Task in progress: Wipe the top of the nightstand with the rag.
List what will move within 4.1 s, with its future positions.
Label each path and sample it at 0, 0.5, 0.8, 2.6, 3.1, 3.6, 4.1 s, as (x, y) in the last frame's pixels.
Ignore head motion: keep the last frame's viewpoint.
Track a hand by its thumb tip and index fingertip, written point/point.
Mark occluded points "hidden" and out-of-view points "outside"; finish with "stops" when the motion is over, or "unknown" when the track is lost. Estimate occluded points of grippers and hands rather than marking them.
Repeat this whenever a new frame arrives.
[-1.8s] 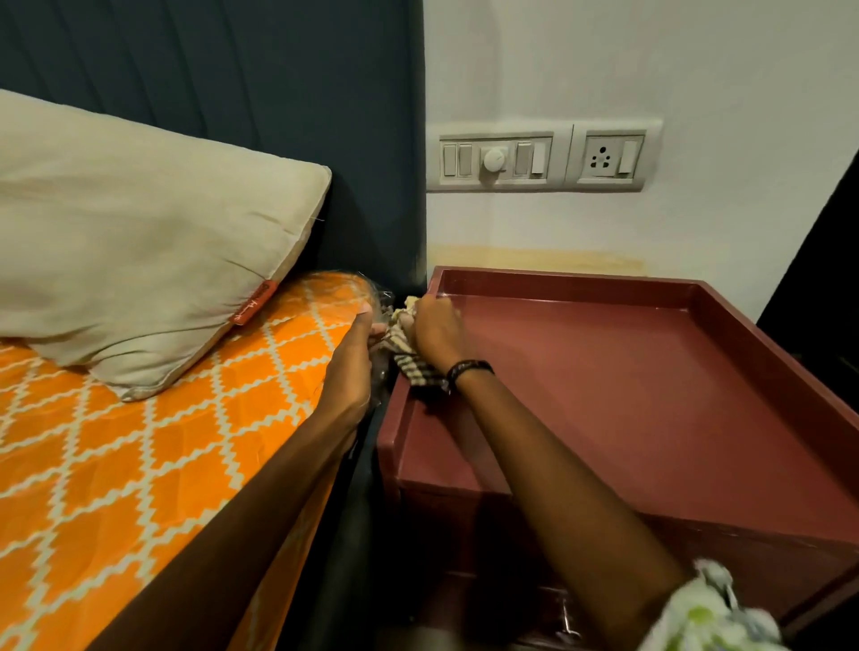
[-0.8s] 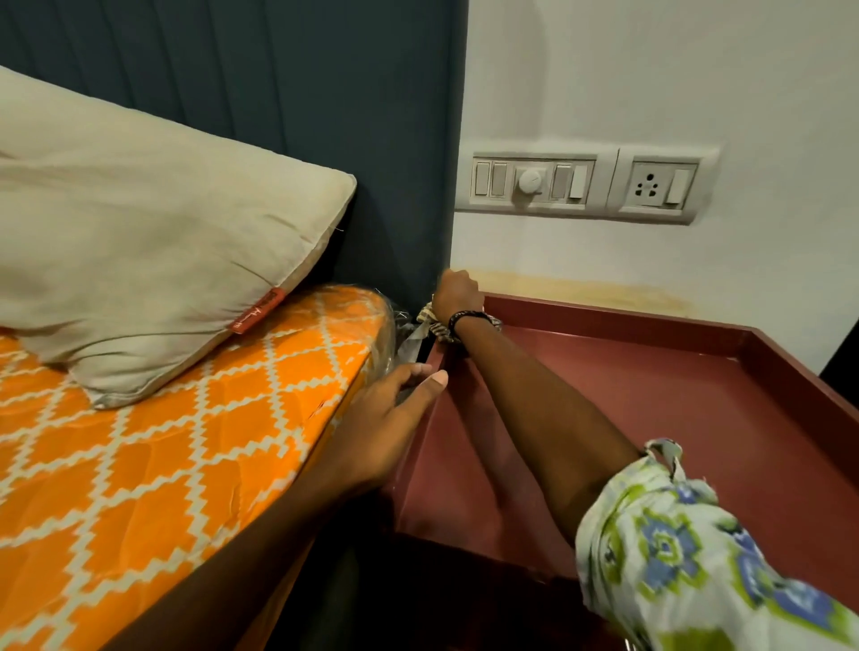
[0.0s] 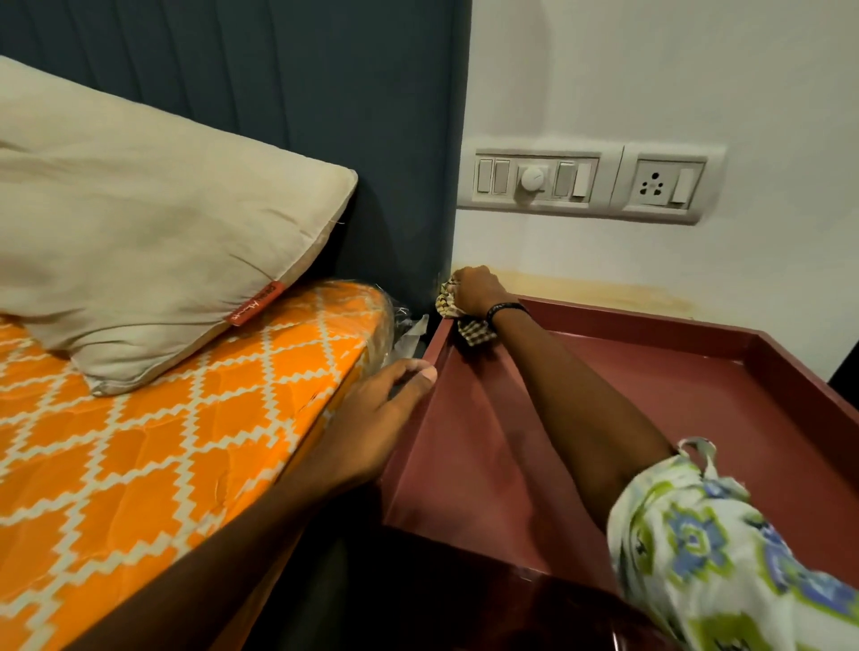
yellow checkered rag: (462, 310) (467, 319) (472, 311) (806, 407) (809, 414) outside outside
left hand: (432, 365)/(443, 360) (426, 362)/(440, 360) (425, 365)/(438, 360) (437, 372)/(436, 354) (436, 384)/(433, 363) (442, 384)/(444, 368) (449, 393)/(448, 374)
right hand: (455, 285)/(458, 284) (468, 292)/(466, 292) (475, 282)/(467, 277) (794, 389)/(796, 377) (808, 404)/(808, 392) outside outside

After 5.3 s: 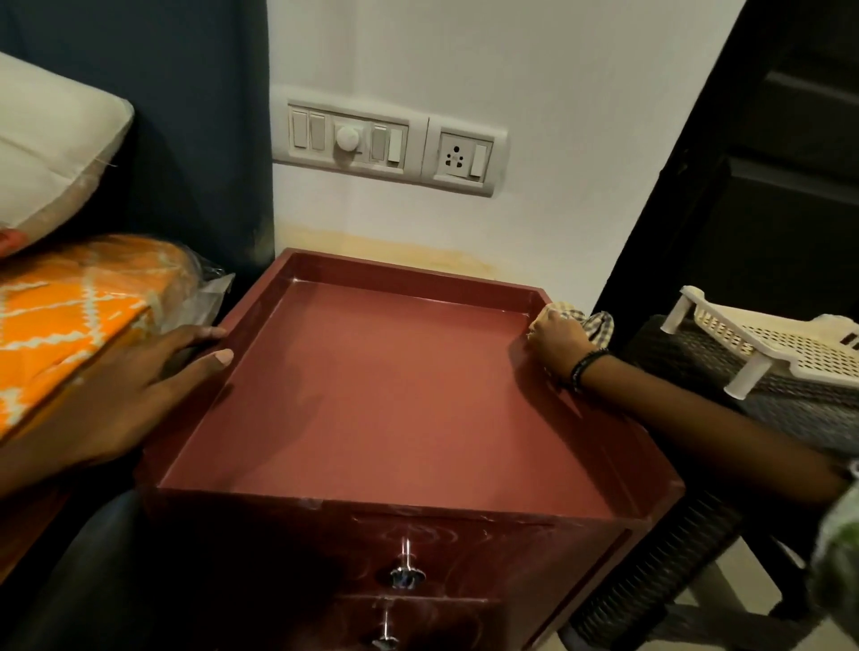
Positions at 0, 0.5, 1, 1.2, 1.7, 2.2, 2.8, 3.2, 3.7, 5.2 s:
yellow checkered rag: hidden hidden (522, 299) (543, 309) (439, 281) (501, 288) (331, 261) (319, 260) (296, 275) (251, 322)
left hand: (219, 354)/(236, 339) (218, 353)/(235, 332) (222, 354)/(232, 325) (222, 351)/(233, 324) (222, 348)/(232, 324) (222, 346)/(232, 322) (219, 343)/(231, 321) (226, 344)/(232, 323) (225, 336)/(234, 325) (194, 313)/(223, 321)

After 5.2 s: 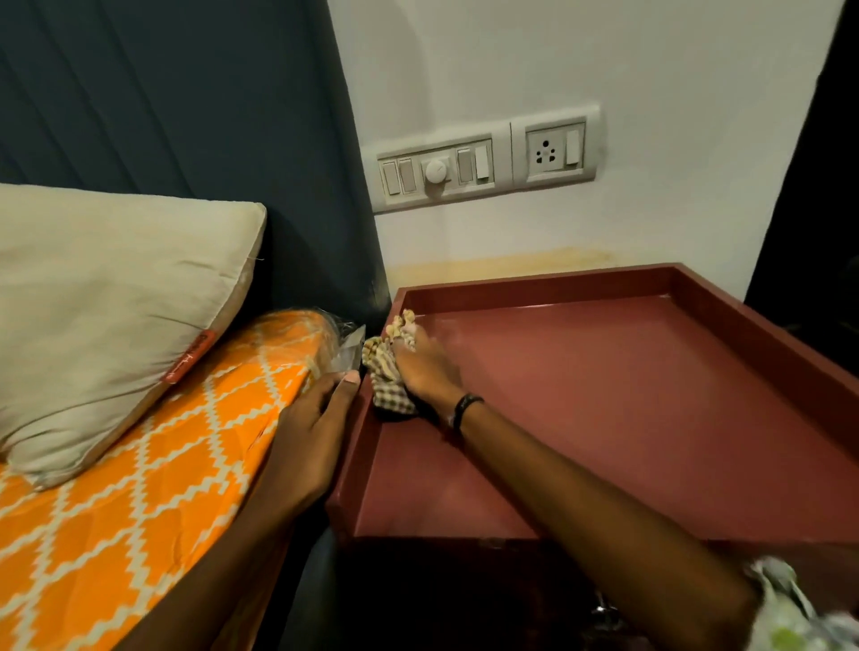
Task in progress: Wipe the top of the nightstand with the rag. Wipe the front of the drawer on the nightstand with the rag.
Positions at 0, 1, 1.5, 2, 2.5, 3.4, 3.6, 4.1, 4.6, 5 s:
yellow checkered rag: (389, 365) (363, 476) (434, 471) (511, 366) (527, 314) (424, 417) (420, 490) (668, 518) (755, 540) (710, 563)
left hand: (352, 371)/(374, 372) (321, 363)/(356, 376) (314, 353)/(353, 369) (319, 357)/(354, 367) (320, 354)/(355, 367) (337, 361)/(365, 371) (343, 363)/(365, 371) (352, 491)/(319, 445) outside/(344, 613) outside
right hand: (390, 335)/(398, 326) (371, 438)/(367, 410) (425, 454)/(420, 424) (483, 340)/(488, 332) (487, 324)/(518, 304) (429, 444)/(405, 417) (435, 536)/(398, 488) (723, 606)/(652, 519) (761, 617)/(744, 584) (688, 618)/(692, 580)

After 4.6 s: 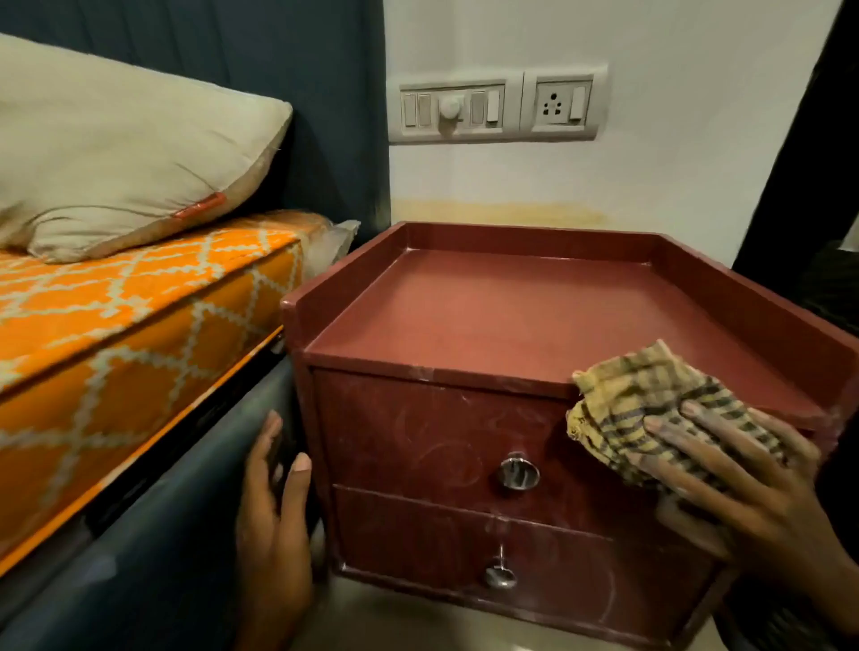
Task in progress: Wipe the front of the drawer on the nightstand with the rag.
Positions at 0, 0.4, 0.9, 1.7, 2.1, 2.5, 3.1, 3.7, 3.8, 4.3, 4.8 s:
yellow checkered rag: (658, 413) (614, 432) (700, 458) (759, 488) (760, 481) (786, 450) (770, 452) (682, 450) (631, 483) (654, 418) (632, 388)
left hand: (310, 449)/(279, 411) (480, 522)/(456, 451) (536, 532)/(522, 464) (538, 520)/(527, 459) (532, 519)/(521, 461) (544, 521)/(523, 462) (537, 515)/(524, 462) (532, 511)/(523, 459) stops
right hand: (652, 484)/(639, 447) (588, 485)/(593, 438) (636, 472)/(684, 425) (745, 481)/(796, 449) (740, 481)/(782, 440) (767, 456)/(812, 407) (744, 453)/(799, 413) (626, 456)/(663, 412) (573, 491)/(600, 450) (587, 432)/(621, 392) (578, 406)/(585, 368)

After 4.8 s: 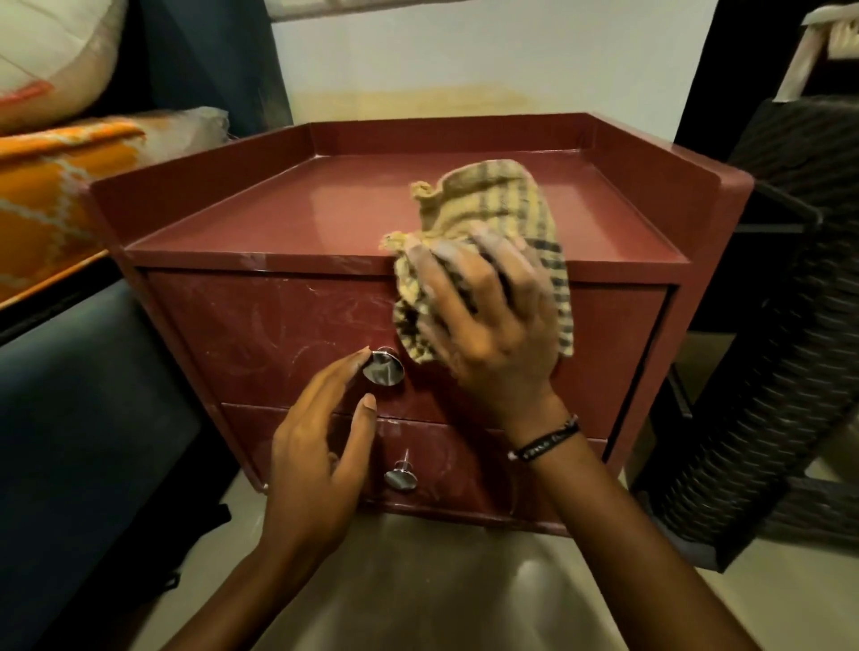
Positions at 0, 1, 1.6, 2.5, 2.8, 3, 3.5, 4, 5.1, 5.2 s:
yellow checkered rag: (483, 255) (372, 258) (332, 255) (273, 309) (286, 316) (250, 302) (207, 313) (207, 290) (276, 394) (278, 368)
left hand: (370, 395)/(371, 347) (342, 398)/(332, 347) (303, 320)/(310, 262) (303, 296)/(210, 264) (340, 326)/(273, 268) (284, 300)/(214, 245) (229, 293)/(165, 248) (224, 275)/(152, 227) (290, 377)/(229, 349) (309, 357)/(249, 317)
right hand: (427, 282)/(426, 234) (356, 300)/(332, 301) (347, 348)/(330, 327) (429, 279)/(400, 233) (428, 281)/(406, 236) (430, 286)/(406, 239) (426, 281)/(400, 236) (429, 276)/(402, 232) (400, 283)/(373, 234) (398, 281)/(374, 233)

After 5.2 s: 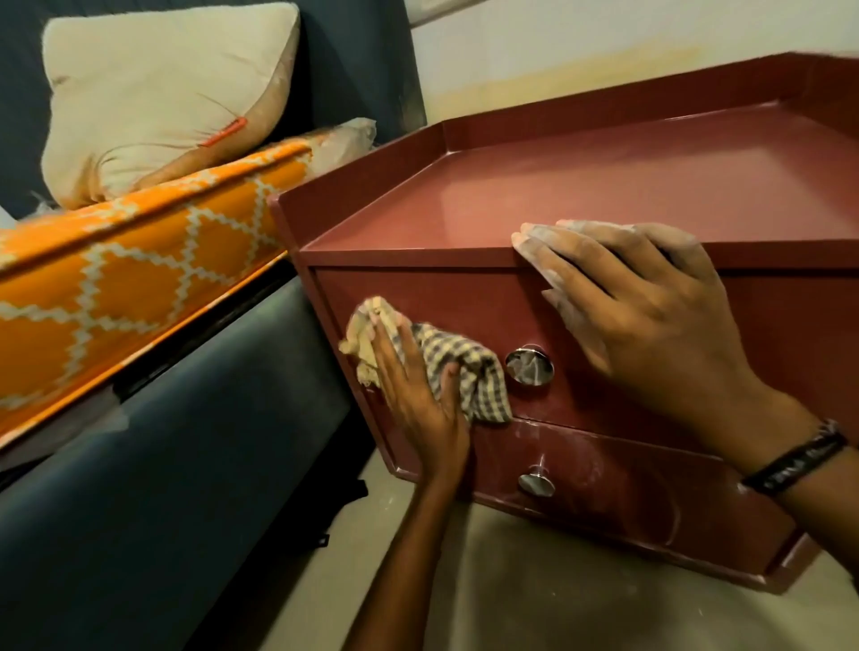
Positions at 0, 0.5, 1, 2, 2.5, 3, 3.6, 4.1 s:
yellow checkered rag: (424, 360) (434, 381) (447, 387) (561, 411) (605, 426) (649, 442) (662, 345) (680, 365)
left hand: (452, 351)/(398, 310) (454, 368)/(401, 335) (462, 372)/(407, 343) (575, 393)/(491, 371) unknown

